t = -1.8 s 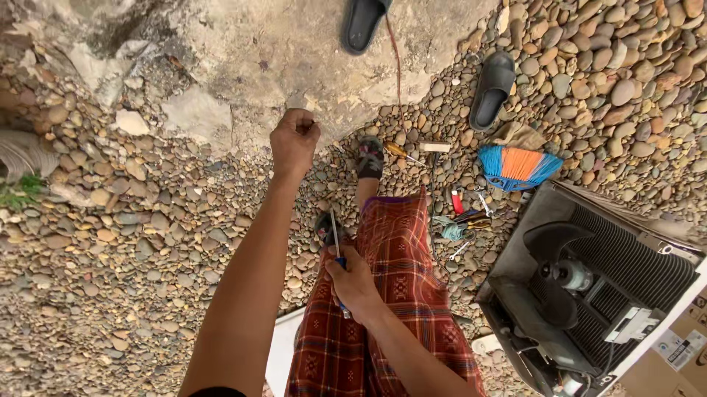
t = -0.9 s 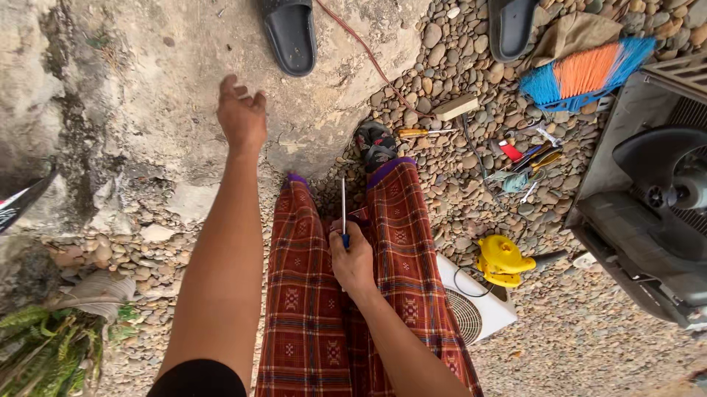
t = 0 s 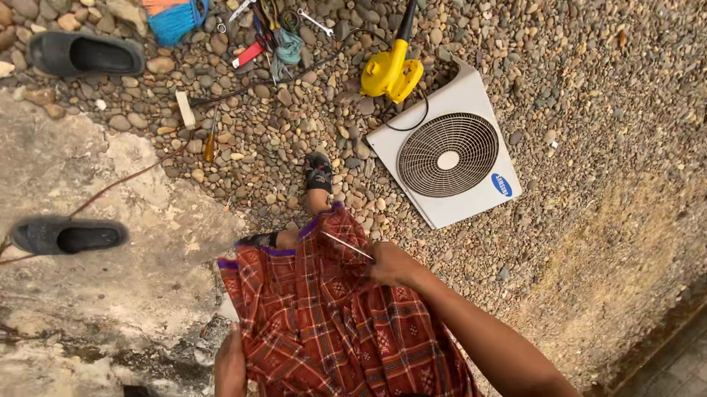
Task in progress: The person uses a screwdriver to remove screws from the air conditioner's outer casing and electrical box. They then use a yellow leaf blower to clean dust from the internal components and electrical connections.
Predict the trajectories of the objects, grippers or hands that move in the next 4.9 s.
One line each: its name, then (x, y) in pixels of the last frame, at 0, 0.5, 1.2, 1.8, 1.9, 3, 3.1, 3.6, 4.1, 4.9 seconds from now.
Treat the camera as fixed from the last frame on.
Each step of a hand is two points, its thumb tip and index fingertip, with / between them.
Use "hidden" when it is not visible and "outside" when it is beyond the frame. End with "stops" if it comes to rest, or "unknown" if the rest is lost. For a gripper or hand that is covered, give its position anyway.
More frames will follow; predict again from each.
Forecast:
blue-handled screwdriver: (365, 255) (401, 281) (404, 178) (366, 17) outside outside outside outside outside outside
left hand: (233, 323)/(246, 332) (372, 261)/(331, 240) (377, 282)/(358, 281) (303, 25)/(295, 9) outside outside outside outside outside (332, 31)/outside
right hand: (365, 275)/(368, 272) (404, 301)/(391, 288) (400, 181)/(397, 174) (358, 19)/(356, 21) outside outside outside outside outside (448, 11)/outside

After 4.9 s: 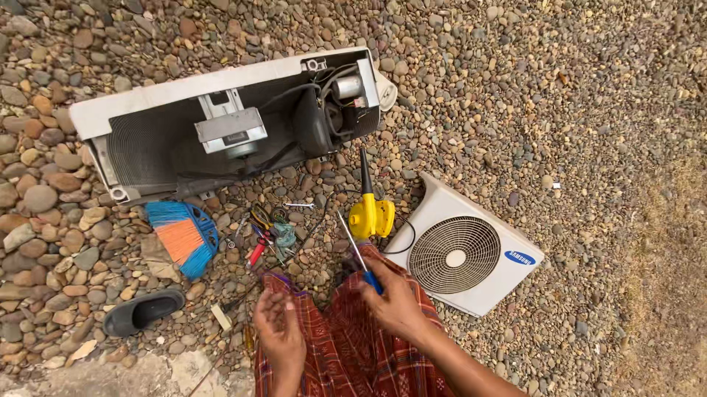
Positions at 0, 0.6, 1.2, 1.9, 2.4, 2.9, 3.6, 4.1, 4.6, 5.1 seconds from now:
blue-handled screwdriver: (361, 260) (461, 200) (505, 4) outside outside (412, 7) (399, 55) (411, 56) stops
left hand: (290, 301)/(269, 286) (260, 216)/(231, 196) (416, 79)/(390, 90) (475, 82)/(458, 89) (456, 61)/(435, 81) (375, 73)/(362, 102) (377, 79)/(370, 98) (384, 76)/(375, 101) (392, 59)/(384, 62) (389, 58)/(385, 61)
right hand: (359, 278)/(356, 256) (472, 225)/(461, 186) (514, 4)/(490, 3) outside outside (421, 9)/(414, 18) (407, 50)/(397, 60) (419, 52)/(408, 59) (416, 55)/(405, 62) (417, 48)/(409, 61)

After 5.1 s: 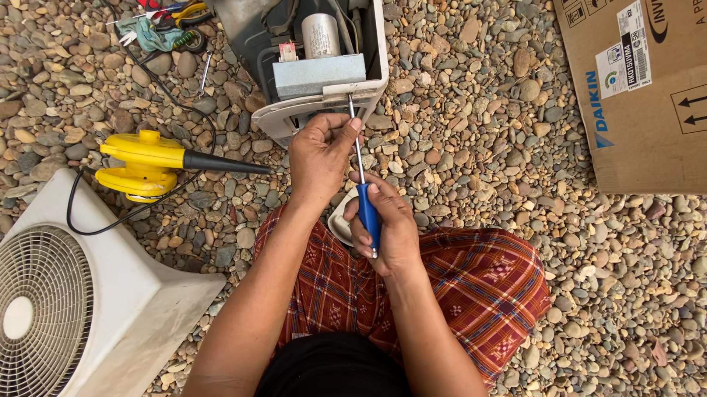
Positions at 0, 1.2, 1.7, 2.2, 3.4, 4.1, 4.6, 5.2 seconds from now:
left hand: (358, 121)/(356, 123) (362, 131)/(369, 140) (360, 132)/(368, 140) (361, 130)/(365, 136) (362, 129)/(368, 135) (348, 126)/(348, 113) (332, 108)/(340, 76) (333, 103)/(343, 95)
right hand: (375, 186)/(355, 175) (381, 219)/(358, 219) (371, 220)/(360, 212) (374, 211)/(365, 209) (371, 210)/(372, 204) (363, 201)/(363, 191) (366, 201)/(368, 183) (376, 201)/(375, 184)

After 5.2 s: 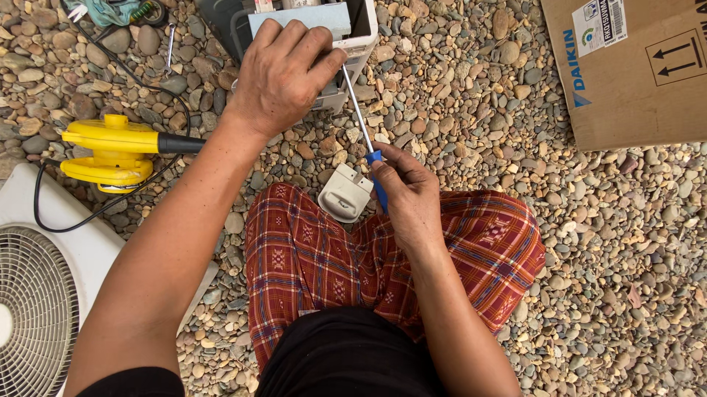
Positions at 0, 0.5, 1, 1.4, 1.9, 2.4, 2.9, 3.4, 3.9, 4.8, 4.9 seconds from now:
blue-handled screwdriver: (370, 148) (396, 155) (398, 154) (501, 172) (448, 163) (368, 191) (389, 185) (387, 186) (391, 184) (463, 152) (492, 119)
left hand: (324, 60)/(335, 50) (330, 56)/(330, 44) (332, 65)/(334, 55) (308, 132)/(302, 119) (313, 203)/(311, 198) (316, 220)/(308, 217) (314, 213)/(313, 212) (331, 215)/(329, 208) (351, 186)/(348, 181) (323, 154)/(311, 134) (294, 124)/(274, 101)
right hand: (376, 164)/(373, 147) (404, 173)/(397, 158) (406, 172)/(398, 158) (509, 203)/(497, 179) (432, 184)/(437, 187) (358, 203)/(359, 204) (371, 195)/(371, 195) (368, 198)/(367, 195) (374, 194)/(372, 190) (452, 164)/(442, 156) (472, 136)/(463, 125)

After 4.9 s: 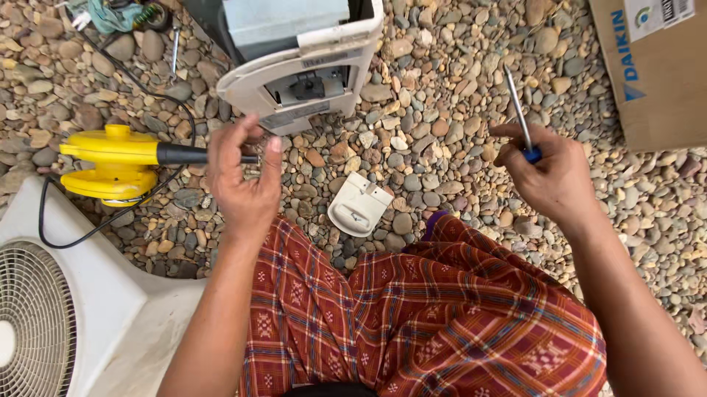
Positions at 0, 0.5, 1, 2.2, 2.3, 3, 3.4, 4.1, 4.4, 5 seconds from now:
blue-handled screwdriver: (525, 130) outside outside outside outside outside outside outside outside outside
grey metal electrical box: (285, 20) (273, 21) (278, 16) outside outside outside outside outside (204, 4) outside
left hand: (281, 144)/(256, 119) (264, 48)/outside (261, 35)/outside outside outside (278, 19)/outside (285, 32)/outside (193, 74)/(171, 42) (171, 66)/(146, 45) (68, 65)/(95, 60)
right hand: (499, 151)/(488, 137) (328, 26)/outside (330, 20)/outside outside outside (329, 21)/outside (311, 33)/outside (267, 23)/outside (229, 11)/outside outside

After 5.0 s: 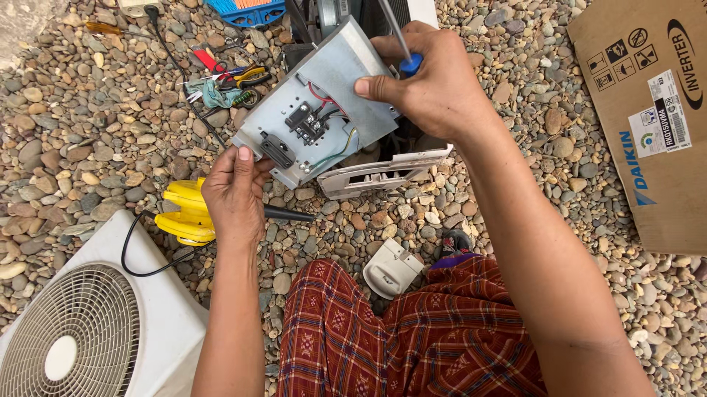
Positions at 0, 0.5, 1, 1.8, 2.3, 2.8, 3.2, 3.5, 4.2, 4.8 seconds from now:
blue-handled screwdriver: (402, 46) (433, 33) (473, 89) (470, 83) (470, 77) (524, 125) (592, 187) (505, 242) (502, 226) (519, 231)
grey metal electrical box: (318, 108) (373, 144) (397, 134) (400, 122) (409, 135) (407, 151) (400, 163) (400, 165) (416, 159) (429, 157)
left hand: (244, 152)/(255, 148) (317, 209)/(322, 200) (345, 196)/(347, 197) (350, 183)/(357, 187) (369, 209)/(364, 204) (370, 226)/(367, 221) (366, 237)/(363, 231) (366, 239)/(362, 229) (376, 215)/(379, 214) (384, 195)/(389, 203)
right hand: (358, 91)/(371, 45) (395, 87)/(397, 35) (424, 50)/(417, 38) (437, 36)/(430, 34) (436, 39)/(424, 31) (469, 7)/(471, 13) (525, 179)/(513, 150) (459, 233)/(459, 208) (487, 209)/(450, 185) (509, 217)/(469, 178)

